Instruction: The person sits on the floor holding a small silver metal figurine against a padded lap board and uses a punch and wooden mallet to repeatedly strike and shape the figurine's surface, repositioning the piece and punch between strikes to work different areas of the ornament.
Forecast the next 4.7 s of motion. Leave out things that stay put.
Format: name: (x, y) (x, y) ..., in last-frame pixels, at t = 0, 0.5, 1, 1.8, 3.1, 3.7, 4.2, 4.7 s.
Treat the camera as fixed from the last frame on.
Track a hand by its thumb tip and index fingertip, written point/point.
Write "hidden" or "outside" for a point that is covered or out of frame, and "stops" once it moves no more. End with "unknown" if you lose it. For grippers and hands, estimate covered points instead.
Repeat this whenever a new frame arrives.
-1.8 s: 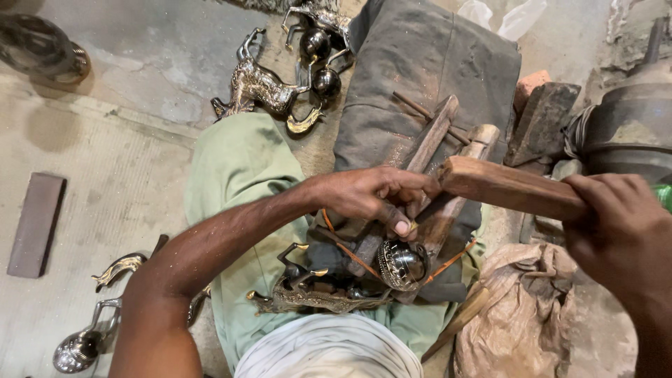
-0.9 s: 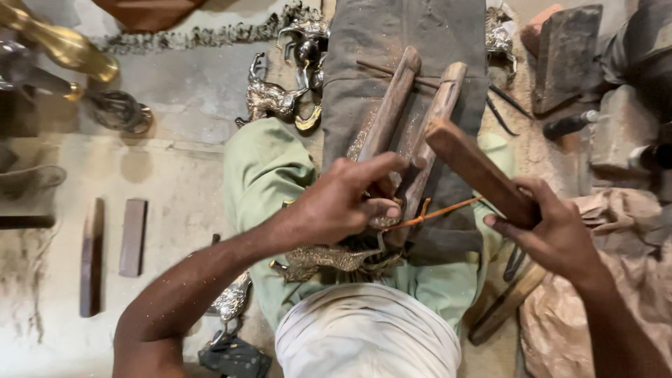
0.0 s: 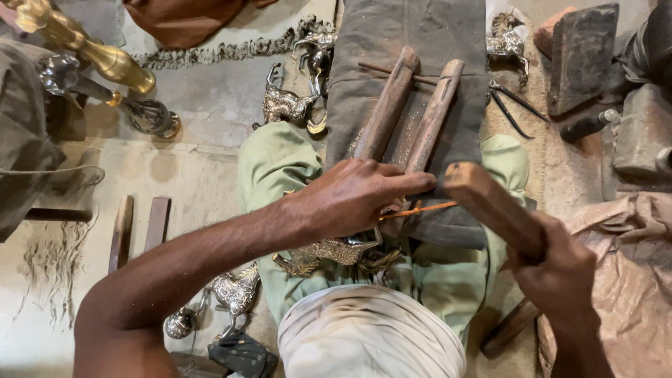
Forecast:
wooden mallet stick: (498, 212) (509, 216) (538, 238) (533, 244) (567, 234) (553, 255) (564, 236) (661, 243)
dark metal punch: (428, 193) (435, 193) (437, 196) (438, 201) (440, 201) (440, 207) (434, 199) (435, 200)
left hand: (394, 212)/(433, 181) (398, 215)/(436, 182) (400, 222)/(439, 185) (401, 220)/(444, 188) (409, 210)/(448, 190) (404, 210)/(448, 195) (400, 208)/(441, 186) (398, 207)/(446, 186)
right hand: (506, 240)/(534, 219) (505, 242)/(530, 225) (511, 253)/(535, 242) (509, 260)/(555, 238) (525, 252)/(551, 244) (525, 266)/(561, 255) (551, 253)/(601, 227) (552, 231)/(574, 214)

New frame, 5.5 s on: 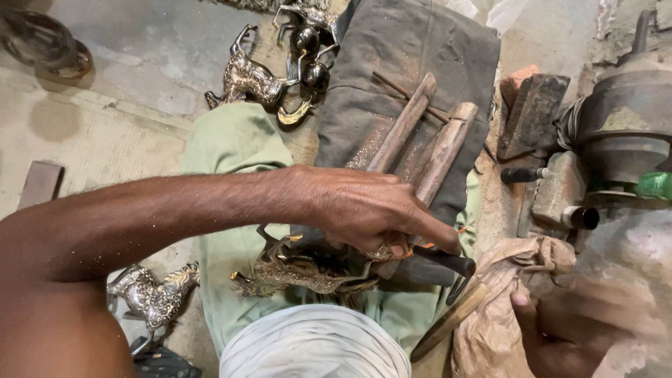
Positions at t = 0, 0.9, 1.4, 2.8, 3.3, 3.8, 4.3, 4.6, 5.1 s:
wooden mallet stick: (593, 313) (624, 281) (623, 284) (615, 186) (538, 201) (556, 200) (562, 176) (625, 192) (578, 186)
dark metal punch: (445, 259) (441, 236) (439, 237) (424, 197) (426, 202) (421, 190) (425, 195) stops
left hand: (400, 254)/(459, 251) (395, 233)/(456, 232) (404, 246)/(457, 229) (400, 227)/(438, 174) (400, 232)/(439, 185) (396, 225)/(432, 183) (396, 228)/(435, 183) (395, 228)/(439, 185) (394, 226)/(432, 196)
right hand: (518, 297)/(534, 298) (558, 268)/(596, 264) (561, 277)/(579, 262) (569, 220)/(579, 204) (575, 235)/(582, 211) (579, 237)/(591, 204) (563, 214)/(571, 194) (572, 236)/(576, 208) (575, 242)/(589, 227)

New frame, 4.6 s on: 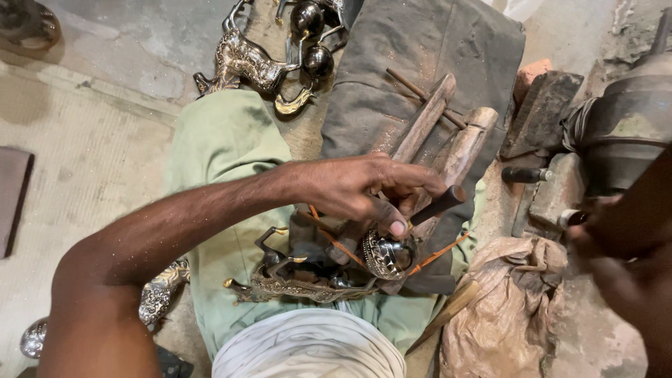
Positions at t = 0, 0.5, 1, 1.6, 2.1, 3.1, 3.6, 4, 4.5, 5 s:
wooden mallet stick: (636, 208) (588, 197) (500, 262) (519, 292) (476, 283) (515, 296) (533, 307) (512, 302) (592, 331) (548, 307)
dark metal punch: (437, 207) (433, 208) (460, 260) (452, 266) (453, 268) (460, 277) (462, 282) (464, 284) stops
left hand: (403, 240)/(450, 194) (402, 237)/(443, 205) (409, 262)/(465, 253) (405, 274)/(459, 258) (403, 274)/(464, 259) (424, 268)/(472, 268) (427, 265)/(469, 276) (425, 264)/(468, 278) (428, 271)/(477, 281) (423, 273)/(494, 279)
right hand: (576, 247)/(584, 220) (578, 253)/(595, 240) (461, 297)/(503, 277) (446, 295)/(479, 290) (457, 301)/(495, 294) (473, 302)/(495, 304) (484, 301)/(501, 316) (493, 300)/(504, 330) (509, 302)/(521, 316) (534, 306)/(543, 317)

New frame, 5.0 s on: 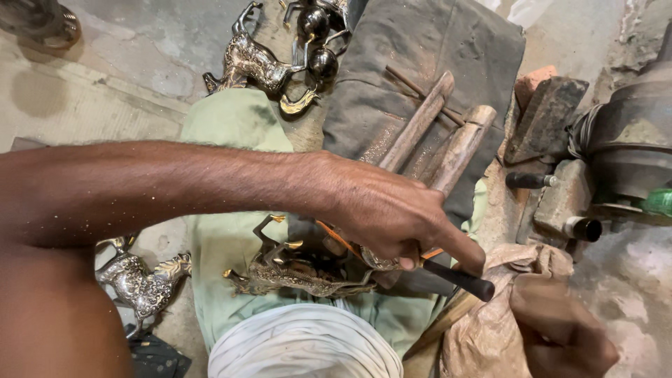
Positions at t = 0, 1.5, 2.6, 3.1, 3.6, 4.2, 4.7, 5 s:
wooden mallet stick: (548, 311) (624, 334) (655, 307) (640, 301) (625, 294) (634, 293) (572, 226) (501, 228)
dark metal punch: (458, 277) (462, 274) (463, 258) (461, 249) (459, 242) (455, 229) (386, 137) (367, 227)
left hand: (416, 265)/(486, 272) (413, 272)/(491, 272) (415, 267)/(496, 249) (409, 262)/(490, 246) (413, 255)/(487, 235) (410, 247)/(471, 235) (378, 186)/(400, 127) (368, 251)/(379, 218)
right hand: (533, 310)/(543, 321) (585, 310)/(586, 309) (600, 301)/(615, 303) (598, 295)/(619, 298) (592, 286)/(620, 290) (590, 282)/(625, 286) (540, 292)/(573, 277) (496, 277)/(528, 251)

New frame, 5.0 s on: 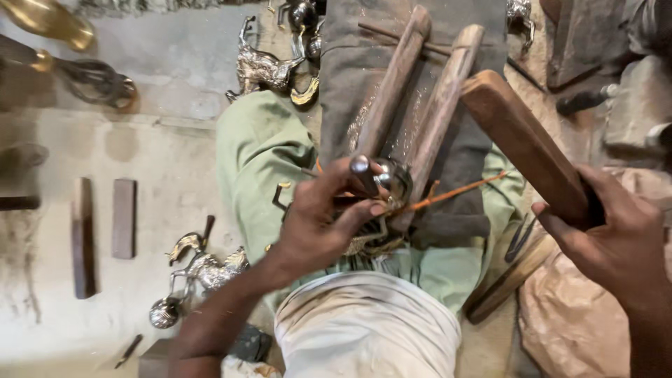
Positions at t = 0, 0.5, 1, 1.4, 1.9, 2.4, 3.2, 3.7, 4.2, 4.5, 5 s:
wooden mallet stick: (533, 152) (476, 189) (459, 205) (460, 199) (444, 179) (446, 178) (443, 175) (449, 191) (431, 186) (373, 228) (447, 186)
left hand: (374, 202)/(375, 167) (358, 208)/(379, 183) (359, 211)/(366, 204) (361, 205)/(361, 190) (336, 208)/(341, 195) (340, 209)/(339, 189) (346, 214)/(351, 210) (344, 205)/(357, 201) (325, 204)/(325, 192) (327, 203)/(330, 189) (335, 203)/(337, 182)
right hand: (541, 208)/(572, 170) (531, 217)/(551, 180) (536, 215)/(553, 183) (548, 213)/(555, 170) (528, 168)/(558, 128) (546, 178)/(558, 144) (552, 181)/(562, 151) (548, 185)/(553, 155) (518, 177)/(533, 141) (520, 191)/(538, 167) (552, 189)/(558, 157)

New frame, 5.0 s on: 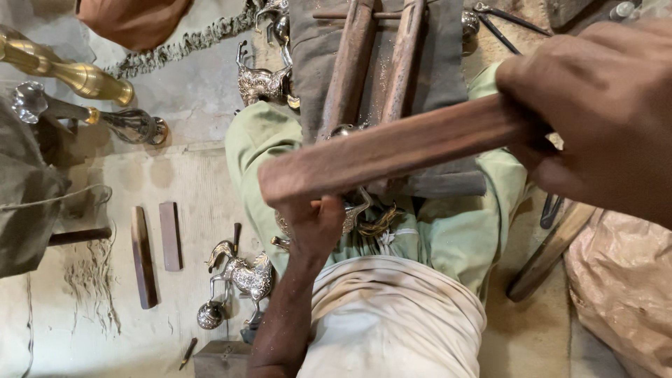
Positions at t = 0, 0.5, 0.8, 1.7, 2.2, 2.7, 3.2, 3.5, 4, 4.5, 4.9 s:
wooden mallet stick: (415, 145) (371, 113) (409, 113) (426, 125) (430, 124) (430, 66) (432, 87) (438, 18) (446, 8) outside (440, 83)
dark metal punch: hidden hidden hidden hidden hidden (330, 161) (335, 153) (338, 147) (339, 145) (344, 145) (347, 155)
left hand: (328, 189)/(322, 167) (340, 173)/(324, 167) (342, 175)/(327, 159) (347, 182)/(337, 165) (347, 179)/(328, 164) (340, 172)/(328, 152) (344, 164)/(322, 137) (343, 163)/(330, 133) (345, 162)/(331, 131) (349, 163)/(333, 128) (349, 166)/(339, 135)
right hand: (530, 123)/(515, 84) (514, 79)/(484, 28) (543, 81)/(500, 41) (567, 90)/(515, 42) (558, 83)/(509, 56) (534, 65)/(500, 35) (560, 52)/(505, 7) (537, 34)/(504, 18) (536, 47)/(495, 20) (554, 42)/(515, 7) (559, 47)/(515, 12)

